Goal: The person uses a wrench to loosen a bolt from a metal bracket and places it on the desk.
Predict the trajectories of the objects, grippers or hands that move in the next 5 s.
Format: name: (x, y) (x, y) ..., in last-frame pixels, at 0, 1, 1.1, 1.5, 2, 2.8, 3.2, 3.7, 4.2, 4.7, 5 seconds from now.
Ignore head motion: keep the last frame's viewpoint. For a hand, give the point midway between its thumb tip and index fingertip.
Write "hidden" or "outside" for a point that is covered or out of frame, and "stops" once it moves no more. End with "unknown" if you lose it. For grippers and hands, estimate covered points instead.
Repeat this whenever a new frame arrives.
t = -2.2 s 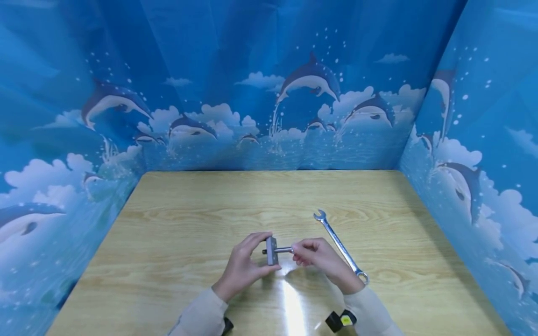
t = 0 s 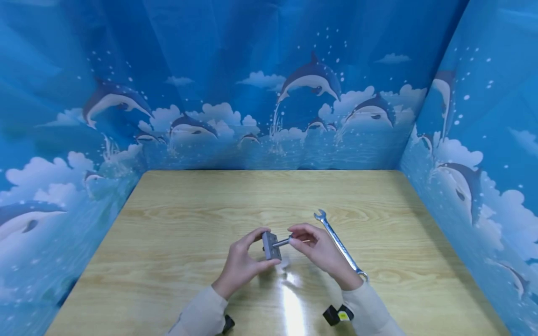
right hand: (288, 237) (288, 242) (289, 242) (291, 238) (289, 244) (292, 239) (293, 246) stops

